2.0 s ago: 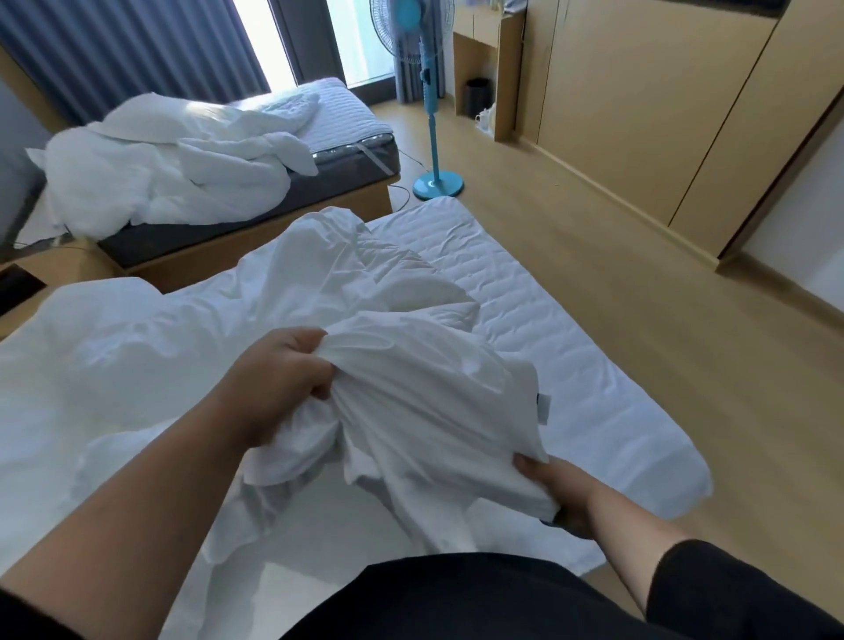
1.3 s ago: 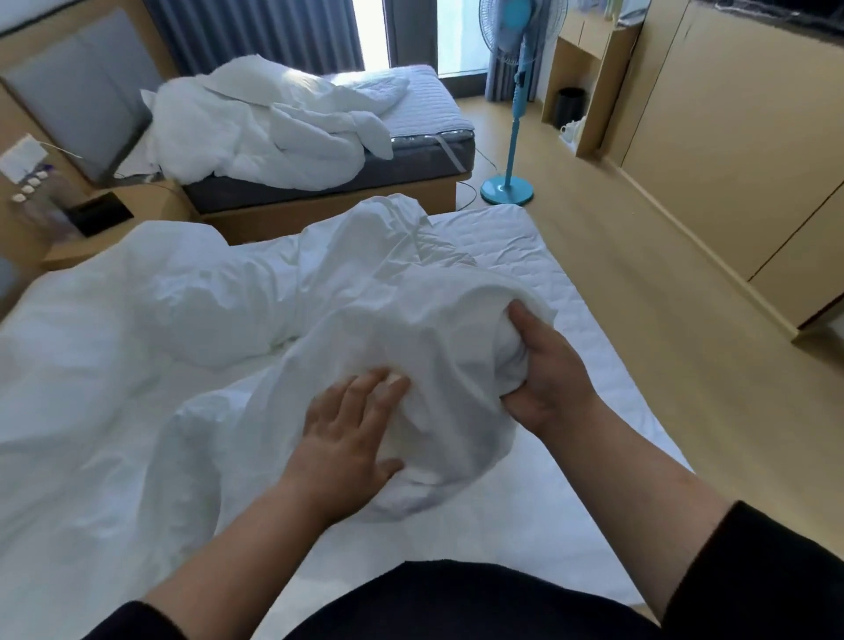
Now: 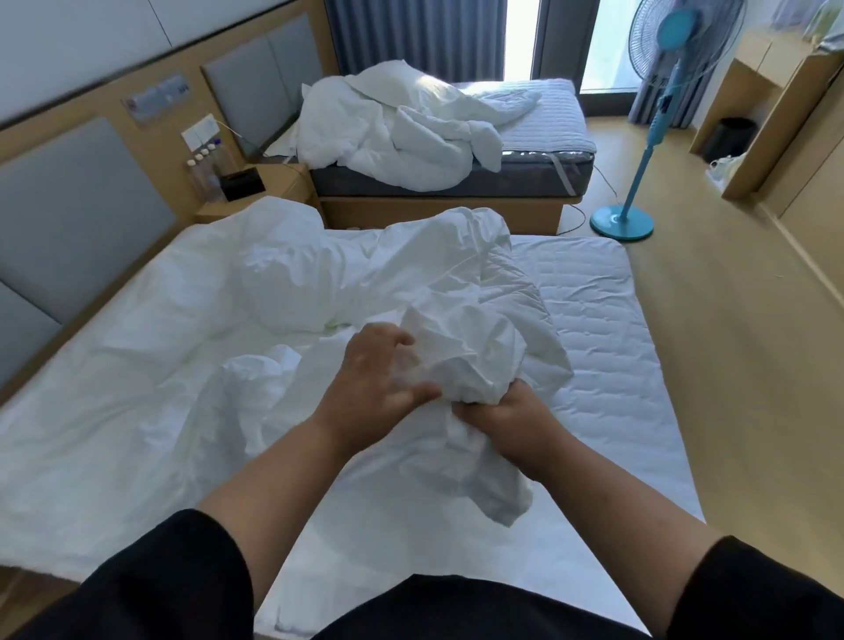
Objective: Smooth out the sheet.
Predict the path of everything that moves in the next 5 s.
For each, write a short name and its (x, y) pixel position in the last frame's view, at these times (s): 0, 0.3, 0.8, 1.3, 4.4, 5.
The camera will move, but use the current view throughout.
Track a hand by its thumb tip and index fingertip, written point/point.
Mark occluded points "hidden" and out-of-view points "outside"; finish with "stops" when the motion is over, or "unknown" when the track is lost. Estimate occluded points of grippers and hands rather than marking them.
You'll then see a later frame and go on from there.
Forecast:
white duvet in its cover sheet: (310, 343) (313, 338) (310, 336) (325, 335) (313, 325) (257, 314)
left hand: (436, 386)/(412, 346) (410, 406)/(400, 366) (439, 435)/(433, 362) (406, 458)/(387, 458) (393, 383)/(383, 384) (336, 348)/(348, 352)
right hand: (455, 407)/(447, 387) (458, 404)/(449, 379) (436, 430)/(440, 401) (492, 399)/(496, 403) (399, 431)/(399, 444) (458, 348)/(444, 360)

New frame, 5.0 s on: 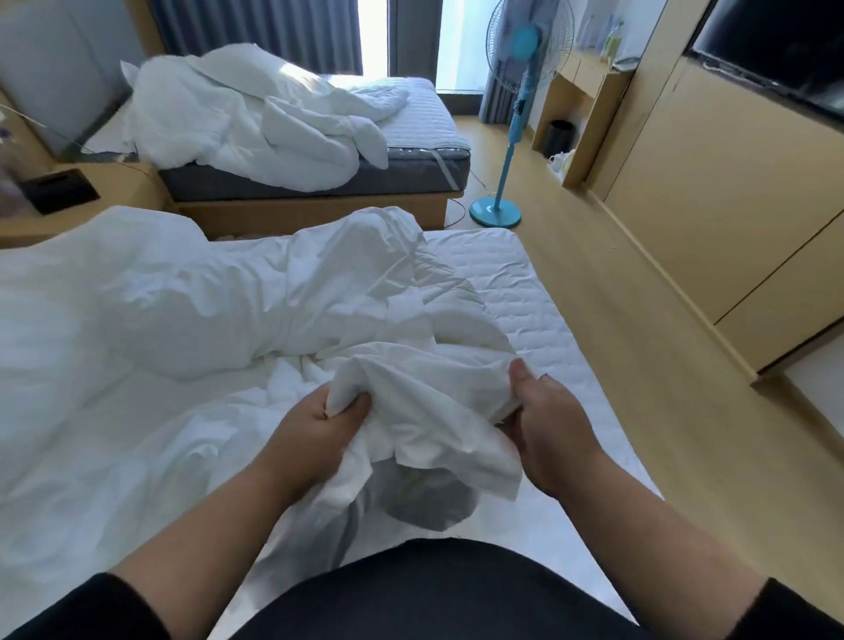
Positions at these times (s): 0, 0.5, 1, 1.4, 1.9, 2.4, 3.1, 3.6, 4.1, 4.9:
white duvet in its cover sheet: (251, 369) (238, 385) (211, 375) (198, 373) (182, 382) (203, 355) (225, 368) (214, 366) (209, 378) (267, 334)
left hand: (367, 389)/(383, 391) (397, 453)/(404, 460) (312, 349)/(344, 367) (335, 467)/(309, 417) (297, 367)/(290, 403) (291, 359)/(271, 385) (355, 406)/(370, 430) (373, 456)/(379, 430) (379, 412)/(381, 406) (316, 290)/(315, 288)
right hand: (507, 361)/(486, 377) (497, 311)/(471, 321) (379, 438)/(394, 409) (405, 401)/(400, 416) (398, 381)/(391, 394) (447, 418)/(480, 458) (477, 374)/(451, 397) (446, 421)/(442, 427) (385, 489)/(391, 397) (362, 409)/(360, 394)

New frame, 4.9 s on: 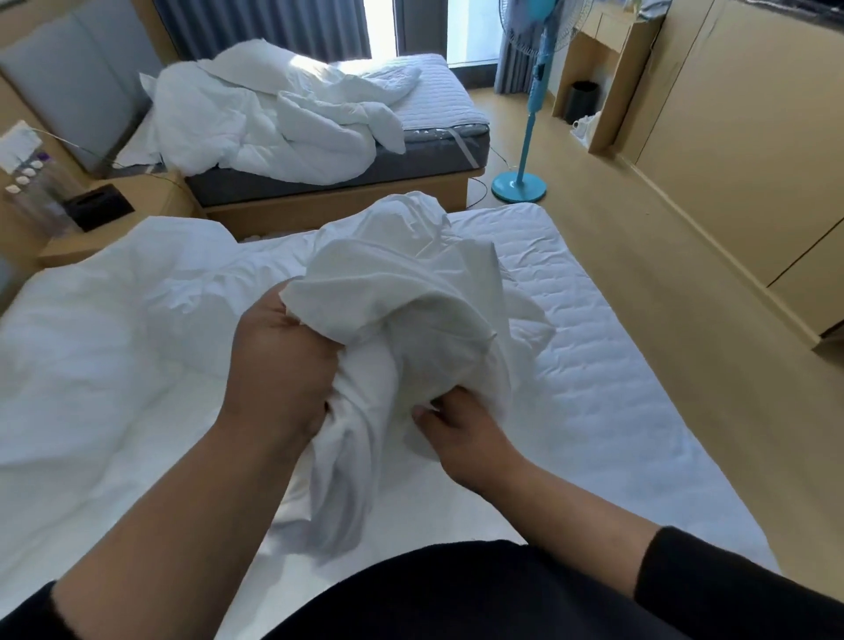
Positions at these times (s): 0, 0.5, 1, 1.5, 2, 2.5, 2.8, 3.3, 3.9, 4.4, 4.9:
white duvet in its cover sheet: (310, 337) (284, 354) (238, 386) (256, 397) (368, 344) stops
right hand: (408, 405)/(403, 390) (388, 438)/(383, 439) (524, 298)/(539, 296) (549, 508)/(560, 527) (712, 621)/(698, 610) outside outside outside outside (734, 227)/(726, 231) (611, 205)/(608, 210)

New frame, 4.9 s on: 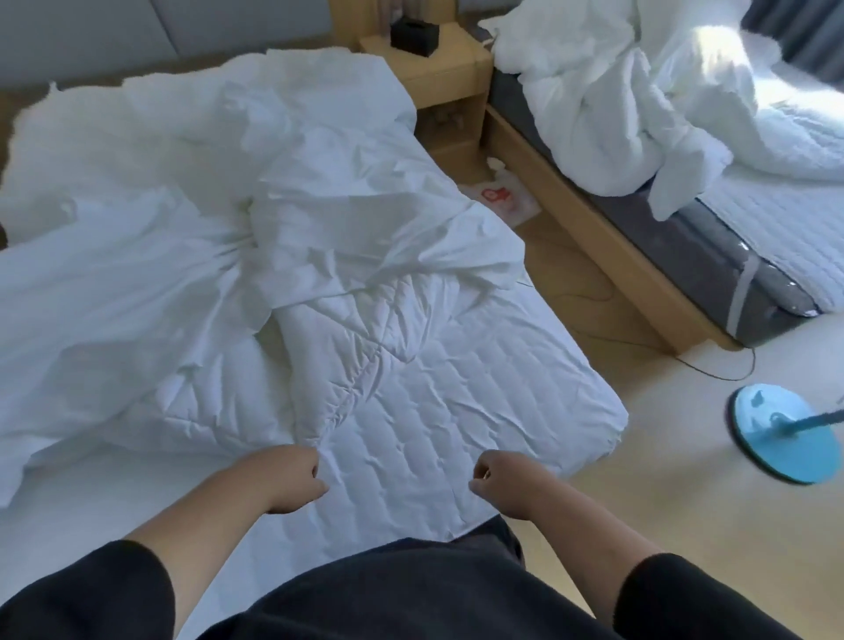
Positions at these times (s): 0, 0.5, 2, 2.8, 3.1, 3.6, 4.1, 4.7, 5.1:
white duvet in its cover sheet: (237, 244) (237, 244) (348, 212) (247, 234) (206, 274) (194, 293) (257, 300) (178, 316) (187, 349)
left hand: (325, 480)/(306, 484) (438, 375)/(433, 384) (448, 329)/(431, 316) (198, 473)/(198, 495) (140, 505)/(146, 516) (206, 407)/(207, 395) (237, 470)/(239, 464) (37, 496)/(29, 476) (150, 527)/(159, 489)
right hand: (474, 481)/(480, 484) (523, 305)/(520, 313) (604, 266)/(609, 271) (306, 359)/(307, 364) (273, 315)/(270, 320) (317, 396)/(328, 401) (387, 431)/(418, 446) (238, 425)/(241, 366) (270, 381)/(264, 356)

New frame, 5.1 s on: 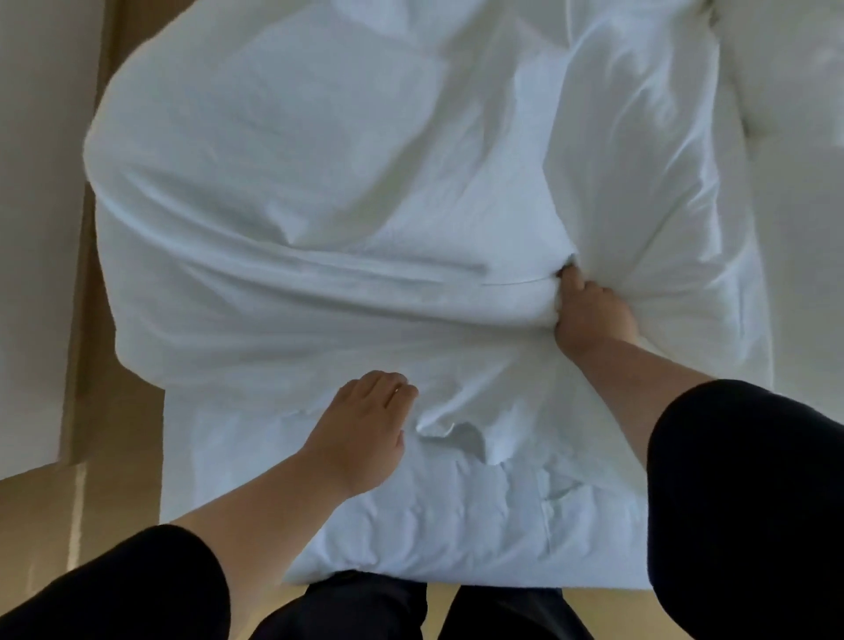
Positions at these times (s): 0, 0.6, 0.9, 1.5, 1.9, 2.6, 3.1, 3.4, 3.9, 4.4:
white duvet in its cover sheet: (488, 198) outside hidden hidden hidden hidden hidden hidden hidden hidden
left hand: (388, 444)/(407, 400) (465, 316)/(451, 173) outside/(668, 70) outside unknown
right hand: (572, 306)/(573, 259) outside unknown

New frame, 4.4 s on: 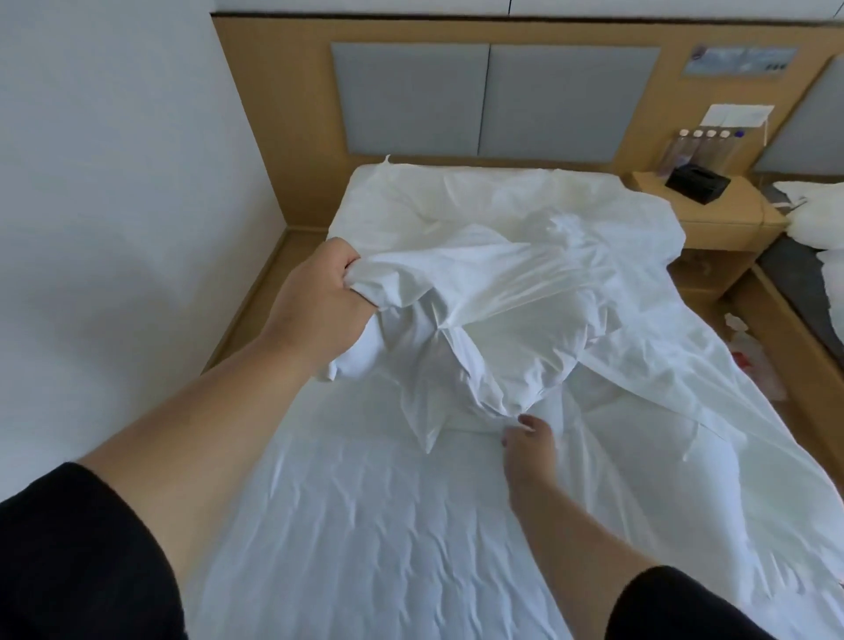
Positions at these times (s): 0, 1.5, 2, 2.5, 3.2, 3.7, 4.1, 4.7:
white duvet in its cover sheet: (554, 330) (472, 365) (524, 372) (487, 365) (549, 394) (533, 378) (536, 391) (523, 386)
left hand: (371, 282)/(357, 281) (412, 505)/(409, 492) (402, 452)/(347, 477) (379, 509)/(385, 457) (456, 514)/(444, 530) (496, 551)/(502, 486) (540, 546)/(519, 553) (439, 448)/(421, 436)
right hand: (512, 430)/(519, 421) (415, 471)/(456, 502) (472, 473)/(470, 471) (501, 472)/(539, 512) (529, 545)/(535, 568) (543, 504)/(561, 533) (544, 573)/(552, 588) (736, 572)/(769, 585)

